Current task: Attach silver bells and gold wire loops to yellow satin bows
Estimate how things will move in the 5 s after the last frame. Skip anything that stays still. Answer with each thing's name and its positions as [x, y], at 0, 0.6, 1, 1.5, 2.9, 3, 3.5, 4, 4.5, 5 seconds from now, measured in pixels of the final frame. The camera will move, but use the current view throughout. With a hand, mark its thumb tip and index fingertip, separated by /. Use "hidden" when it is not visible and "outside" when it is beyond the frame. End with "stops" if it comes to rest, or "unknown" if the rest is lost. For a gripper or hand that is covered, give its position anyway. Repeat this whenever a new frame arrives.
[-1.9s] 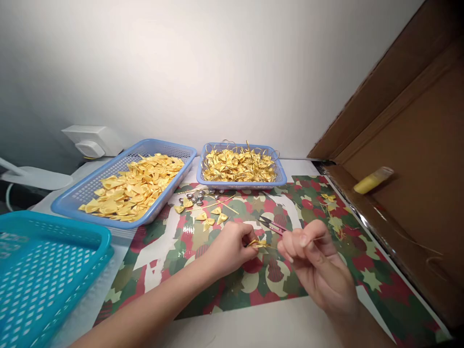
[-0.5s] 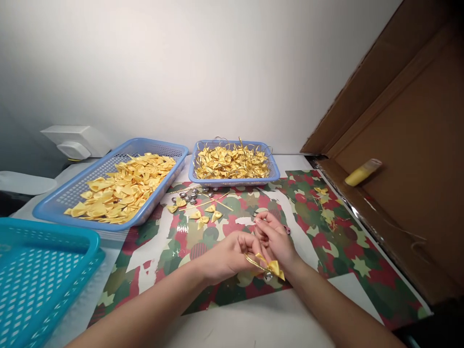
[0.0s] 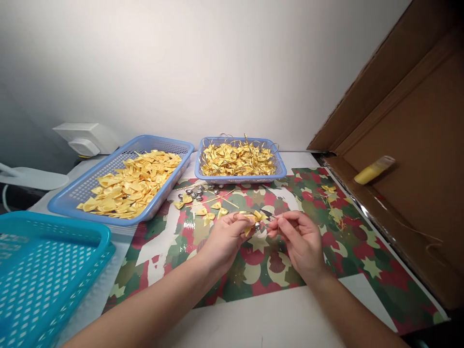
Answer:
sewing needle with thread: [274, 218] [267, 225] [269, 223] [272, 225] [274, 231] [274, 232] [274, 232] [270, 230] [269, 228] [267, 226]
left hand: [258, 222]/[249, 225] [256, 220]/[249, 226] [258, 220]/[252, 226] [258, 222]/[252, 231] [262, 227]/[251, 235] [264, 228]/[250, 236] [262, 228]/[254, 235] [265, 228]/[260, 232] [261, 222]/[251, 231] [258, 229]/[256, 238]
right hand: [280, 219]/[278, 223] [275, 228]/[268, 230] [278, 229]/[274, 233] [281, 230]/[275, 234] [285, 234]/[277, 240] [285, 234]/[277, 242] [282, 233]/[277, 240] [271, 230]/[271, 237] [266, 227]/[263, 231] [269, 226]/[261, 228]

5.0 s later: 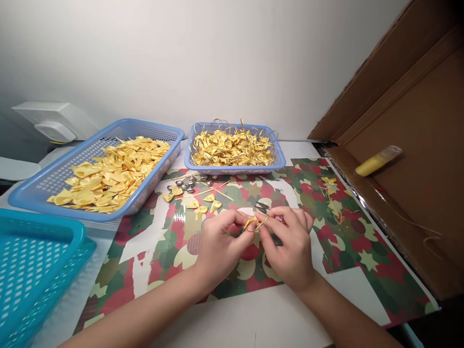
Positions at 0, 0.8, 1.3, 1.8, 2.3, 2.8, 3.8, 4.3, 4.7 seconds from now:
yellow satin bow with silver bell and gold loop: [253, 222] [253, 222] [250, 216] [249, 216] [248, 211] [255, 219] stops
sewing needle with thread: [262, 221] [260, 218] [321, 228] [350, 233] [285, 270] [265, 233] [263, 226] stops
left hand: [252, 225]/[250, 234] [251, 226]/[248, 233] [251, 219]/[240, 222] [248, 221]/[240, 224] [251, 213]/[240, 219] [255, 219]/[253, 217] [253, 219]/[251, 219] [250, 217]/[253, 216] [250, 216]/[252, 215]
right hand: [264, 221]/[256, 223] [265, 222]/[259, 225] [319, 224]/[315, 231] [343, 227]/[339, 235] [293, 270]/[283, 272] [268, 228]/[262, 233] [270, 228]/[270, 239] [269, 229]/[272, 241] [267, 230]/[272, 243]

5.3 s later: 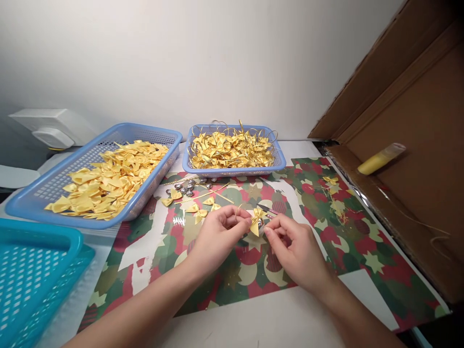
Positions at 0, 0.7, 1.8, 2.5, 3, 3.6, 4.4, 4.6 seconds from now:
left hand: [252, 219]/[250, 221] [252, 220]/[250, 230] [253, 213]/[242, 232] [252, 214]/[248, 231] [250, 214]/[247, 229] [253, 215]/[248, 231] [253, 217]/[247, 232] [254, 217]/[245, 234]

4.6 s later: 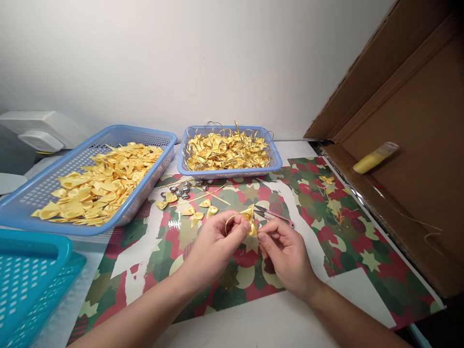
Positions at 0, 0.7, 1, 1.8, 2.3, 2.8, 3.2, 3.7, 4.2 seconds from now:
yellow satin bow with silver bell and gold loop: [251, 219] [251, 219] [251, 220] [251, 223] [254, 223] [256, 216] [255, 220] [255, 231] [254, 231]
left hand: [250, 219]/[241, 237] [250, 222]/[245, 237] [252, 223]/[244, 239] [255, 227]/[236, 241] [259, 227]/[252, 233] [257, 225]/[254, 230] [256, 223]/[250, 231] [250, 231]/[252, 234] [245, 231]/[246, 235]
right hand: [259, 232]/[260, 244] [258, 231]/[259, 243] [259, 234]/[257, 243] [259, 231]/[259, 244] [258, 227]/[258, 240] [257, 226]/[256, 234] [257, 228]/[255, 233] [261, 229]/[255, 224] [272, 225]/[270, 230]

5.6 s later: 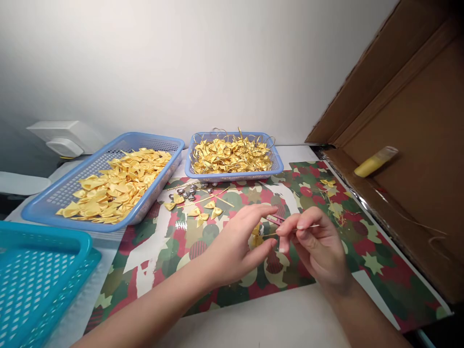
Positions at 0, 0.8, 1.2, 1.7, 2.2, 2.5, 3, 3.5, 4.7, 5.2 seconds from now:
yellow satin bow with silver bell and gold loop: [257, 235] [257, 232] [252, 231] [246, 231] [249, 235] [255, 236] hidden hidden hidden hidden
sewing needle with thread: [307, 228] [306, 214] [303, 211] [281, 220] [256, 231] [256, 229] [256, 226] [257, 223] [255, 223] hidden
left hand: [273, 242]/[284, 219] [253, 232]/[253, 228] [239, 228]/[244, 237] [250, 238]/[255, 226] [248, 207]/[255, 211] [264, 238]/[267, 248] [257, 227]/[255, 242] [250, 222]/[247, 242] [248, 227]/[247, 243] [257, 224]/[245, 240]
right hand: [299, 228]/[298, 233] [296, 214]/[295, 217] [301, 210]/[300, 214] [287, 218]/[288, 219] [264, 232]/[261, 236] [261, 230]/[258, 233] [260, 229]/[260, 234] [262, 219]/[264, 226] stops

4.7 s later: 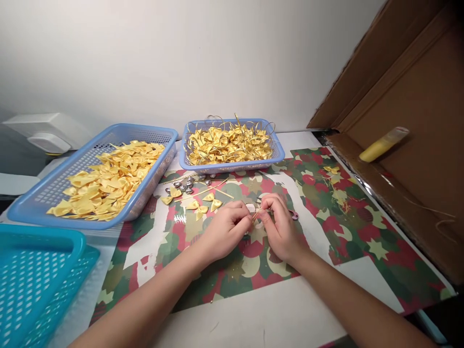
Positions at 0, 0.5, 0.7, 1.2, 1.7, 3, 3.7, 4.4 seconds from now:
sewing needle with thread: [256, 214] hidden hidden hidden hidden hidden [263, 203] [265, 203]
left hand: [248, 218]/[248, 235] [258, 215]/[246, 231] [256, 213]/[246, 233] [252, 213]/[239, 234] [250, 216]/[241, 235] [254, 217]/[249, 235] [247, 208]/[250, 225] [240, 212]/[245, 221]
right hand: [264, 208]/[263, 215] [264, 207]/[264, 216] [264, 207]/[264, 216] [261, 210]/[261, 217] [260, 211]/[260, 220] [256, 216]/[254, 218] [273, 202]/[271, 207] [273, 199]/[272, 200]

